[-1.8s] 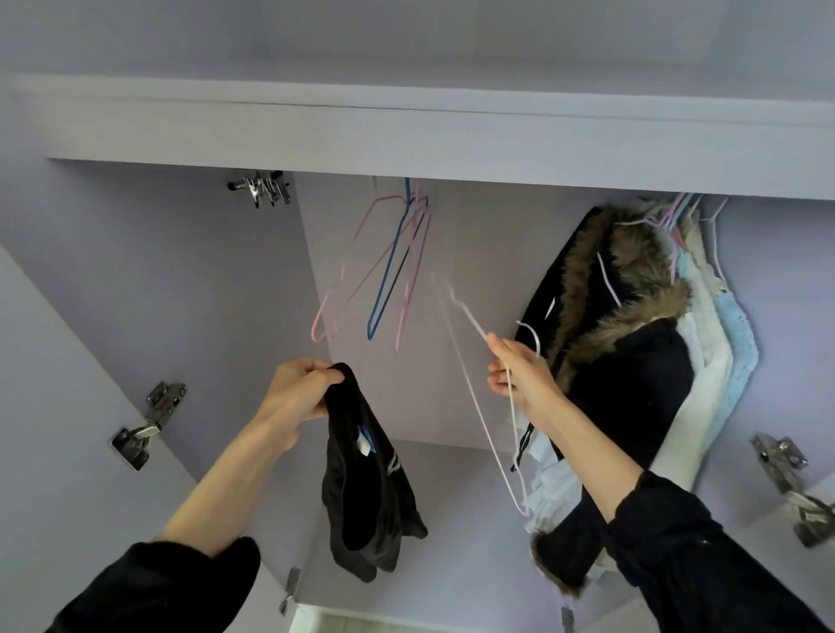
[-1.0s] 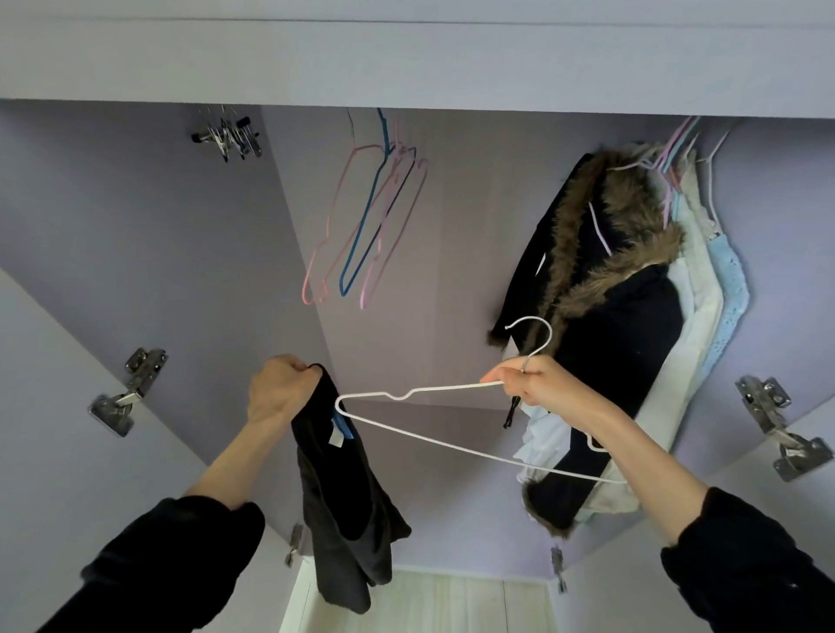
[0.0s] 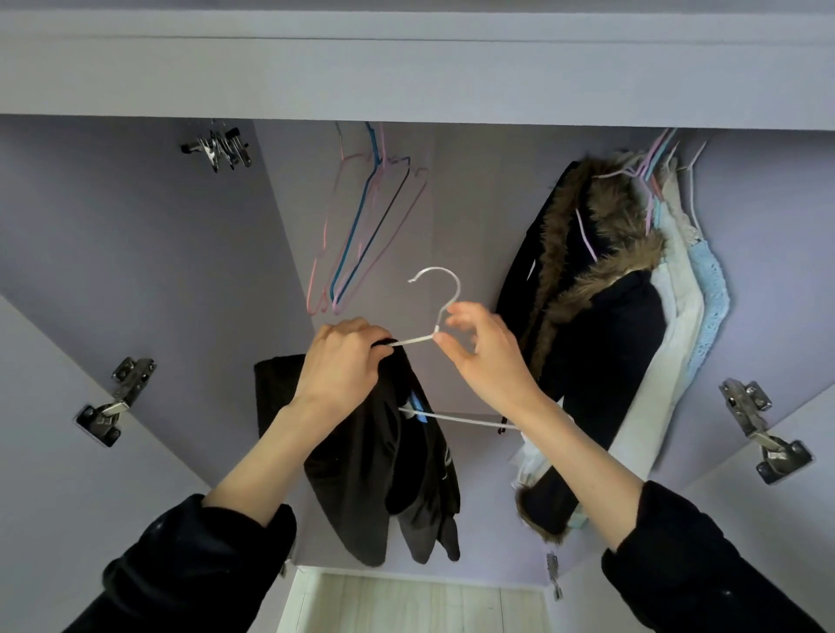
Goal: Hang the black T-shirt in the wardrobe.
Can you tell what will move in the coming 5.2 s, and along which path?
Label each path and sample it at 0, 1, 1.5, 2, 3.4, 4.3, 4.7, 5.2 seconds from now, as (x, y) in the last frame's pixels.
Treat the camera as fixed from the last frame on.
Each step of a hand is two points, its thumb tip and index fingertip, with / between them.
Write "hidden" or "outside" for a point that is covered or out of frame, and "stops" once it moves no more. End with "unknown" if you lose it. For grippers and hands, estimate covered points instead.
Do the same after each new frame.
black T-shirt with small logo: (372, 457) (370, 441) (391, 454) (387, 458) (453, 448) (573, 443) (571, 353) (571, 322)
white wire hanger: (433, 372) (362, 346) (371, 327) (411, 328) (476, 330) (566, 294) (617, 210) (614, 203)
left hand: (385, 338)/(388, 331) (301, 349)/(307, 340) (320, 318)/(325, 307) (349, 326)/(363, 319) (373, 351)/(377, 337) (453, 273)/(500, 229) (449, 199)/(528, 93) (442, 193)/(527, 94)
right hand: (437, 333)/(441, 316) (509, 373)/(521, 379) (453, 371)/(450, 368) (405, 308)/(400, 326) (467, 312)/(463, 320) (556, 317)/(538, 299) (599, 215)/(586, 201) (622, 194)/(621, 182)

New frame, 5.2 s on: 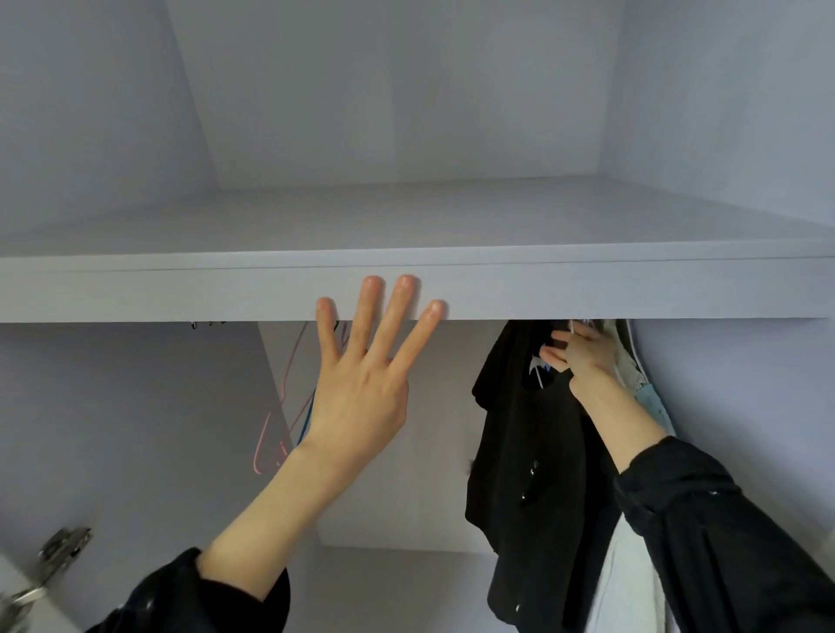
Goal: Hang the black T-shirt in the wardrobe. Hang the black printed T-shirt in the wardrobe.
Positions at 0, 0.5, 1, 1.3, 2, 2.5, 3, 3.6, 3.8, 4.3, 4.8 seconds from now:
black T-shirt with small logo: (528, 470) (544, 476) (433, 564) stops
white wire hanger: (548, 352) (564, 341) (538, 332) stops
left hand: (369, 361)/(424, 289) (374, 389)/(422, 306) outside unknown
right hand: (562, 338)/(562, 324) (575, 373)/(572, 346) outside unknown

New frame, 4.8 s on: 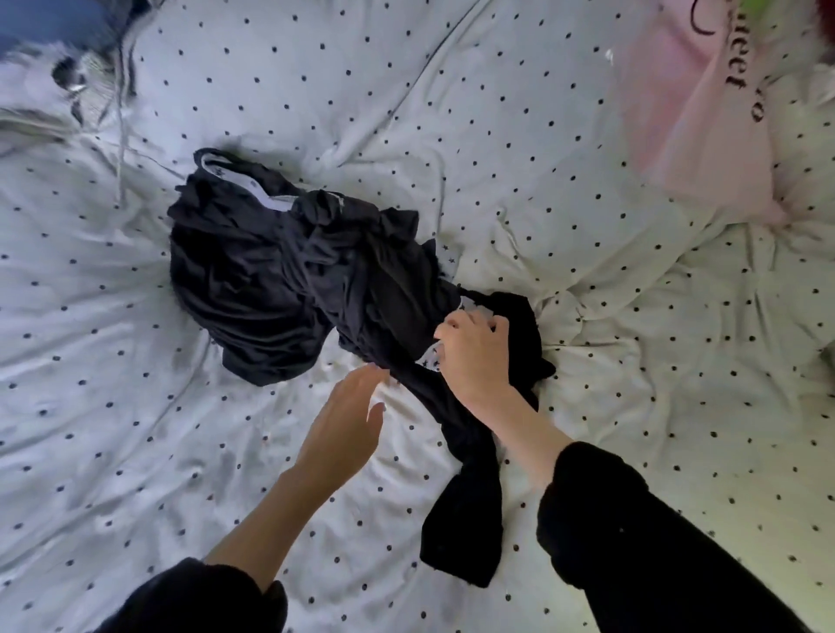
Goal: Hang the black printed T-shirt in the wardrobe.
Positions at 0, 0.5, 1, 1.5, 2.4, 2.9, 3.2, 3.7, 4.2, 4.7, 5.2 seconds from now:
black printed T-shirt with star trim: (378, 287) (378, 344) (371, 383) (350, 400) hidden hidden hidden hidden hidden hidden outside
left hand: (379, 397)/(386, 360) (413, 409)/(405, 415) (391, 544)/(347, 523) (299, 516)/(319, 492) unknown
right hand: (441, 339)/(433, 326) (479, 385)/(486, 409) (345, 351)/(389, 308) (322, 333)/(326, 307) unknown

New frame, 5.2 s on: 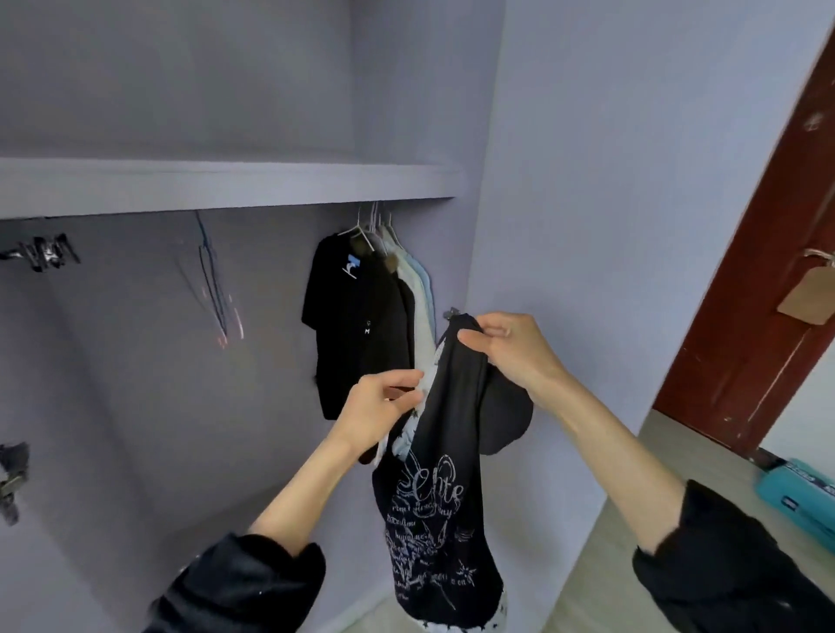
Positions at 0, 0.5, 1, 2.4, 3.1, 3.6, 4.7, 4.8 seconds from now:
black printed T-shirt with star trim: (441, 483) (418, 391) (362, 365) (236, 423) (205, 407) (231, 406) (272, 431) (271, 426)
light pink hanger: (232, 303) (232, 303) (232, 303) (232, 303) (224, 292) (271, 279) (346, 373) (338, 374)
left hand: (420, 394)/(427, 377) (377, 319)/(380, 330) (366, 285)/(372, 282) (163, 355)/(176, 354) (127, 355)/(144, 343) (168, 351)/(184, 339) (212, 373)/(216, 367) (226, 366)/(231, 359)
right hand: (460, 333)/(460, 341) (449, 318)/(460, 326) (359, 324)/(363, 326) (259, 319)/(250, 321) (196, 294)/(199, 298) (267, 270)/(257, 269) (333, 332)/(343, 348) (328, 331)/(337, 348)

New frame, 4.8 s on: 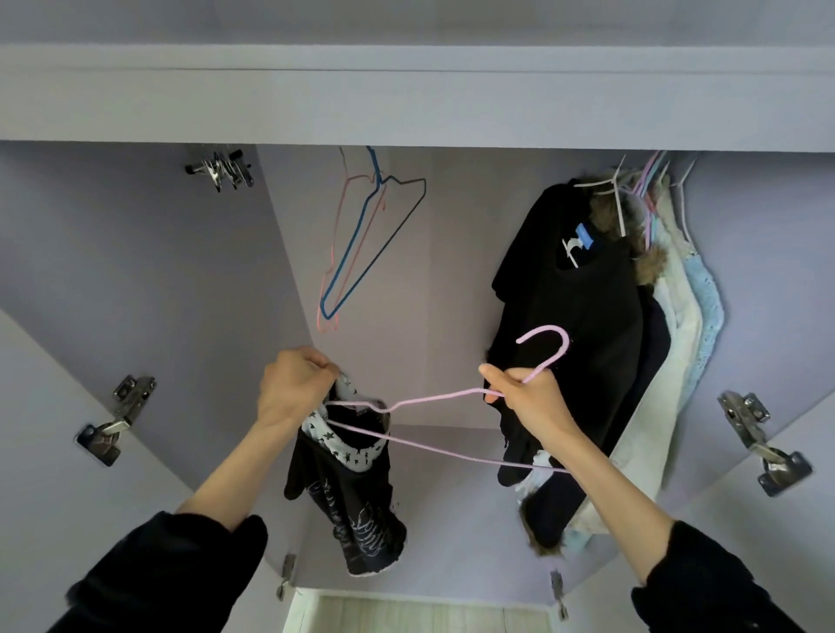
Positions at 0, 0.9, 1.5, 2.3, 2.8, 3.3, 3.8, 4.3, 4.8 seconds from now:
black printed T-shirt with star trim: (350, 480) (398, 459) (347, 440) (407, 416) (419, 448) (450, 453) (486, 442) (501, 481) (554, 522)
light pink hanger: (483, 418) (434, 344) (384, 320) (389, 311) (419, 313) (475, 311) (526, 320) (523, 375) (589, 358)
left hand: (332, 367)/(335, 366) (376, 320)/(377, 320) (303, 279)/(315, 281) (333, 310)/(338, 310) (356, 304)/(367, 301) (325, 310)/(341, 311) (337, 357)/(340, 355) (383, 375)/(392, 376) (467, 366)/(477, 348)
right hand: (481, 365)/(484, 398) (449, 367)/(451, 381) (419, 422)/(424, 400) (460, 358)/(462, 348) (421, 321)/(421, 318) (473, 299)/(473, 317) (526, 309)/(522, 324) (529, 383)/(523, 385) (583, 370)/(573, 369)

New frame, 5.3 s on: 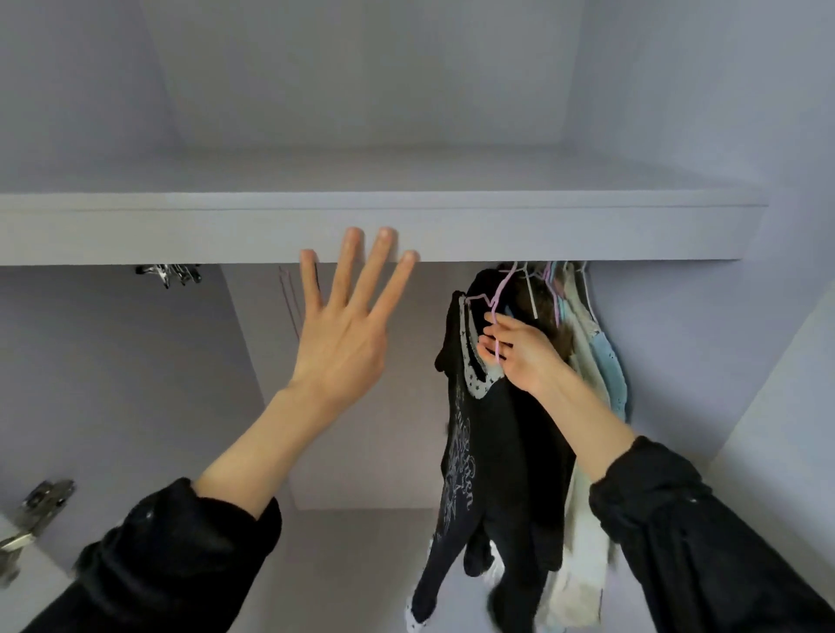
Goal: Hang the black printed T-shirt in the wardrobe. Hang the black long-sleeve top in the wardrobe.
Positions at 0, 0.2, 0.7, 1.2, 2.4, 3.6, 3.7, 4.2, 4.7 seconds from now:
black printed T-shirt with star trim: (480, 463) (487, 423) (497, 423) (505, 447) hidden hidden hidden hidden hidden
light pink hanger: (496, 320) (500, 297) (514, 296) (516, 285) hidden hidden hidden hidden hidden
left hand: (358, 319)/(399, 246) (356, 318)/(402, 245) (352, 323)/(402, 248) (378, 388)/(374, 315) unknown
right hand: (487, 331)/(479, 318) (495, 287)/(489, 279) (519, 297)/(513, 289) (484, 347)/(487, 316) unknown

